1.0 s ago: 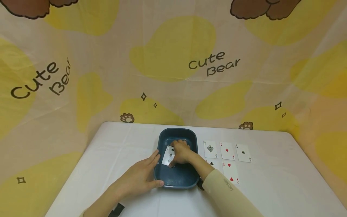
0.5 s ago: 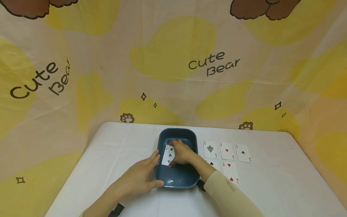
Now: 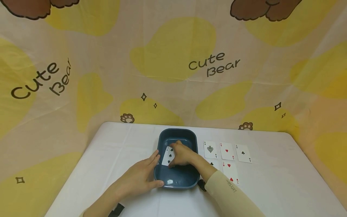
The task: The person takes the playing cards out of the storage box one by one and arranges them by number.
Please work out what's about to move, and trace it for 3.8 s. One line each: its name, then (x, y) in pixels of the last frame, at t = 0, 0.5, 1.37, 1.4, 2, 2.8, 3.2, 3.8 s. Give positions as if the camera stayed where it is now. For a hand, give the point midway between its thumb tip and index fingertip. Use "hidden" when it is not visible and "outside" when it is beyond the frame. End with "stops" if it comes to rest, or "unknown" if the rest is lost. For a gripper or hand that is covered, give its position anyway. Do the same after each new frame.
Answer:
three of spades playing card: (170, 156) (170, 156) (176, 154) (177, 154) (190, 159) (211, 174) (216, 184) (216, 198)
right hand: (167, 157) (166, 156) (172, 155) (173, 155) (186, 159) (207, 175) (211, 186) (209, 200)

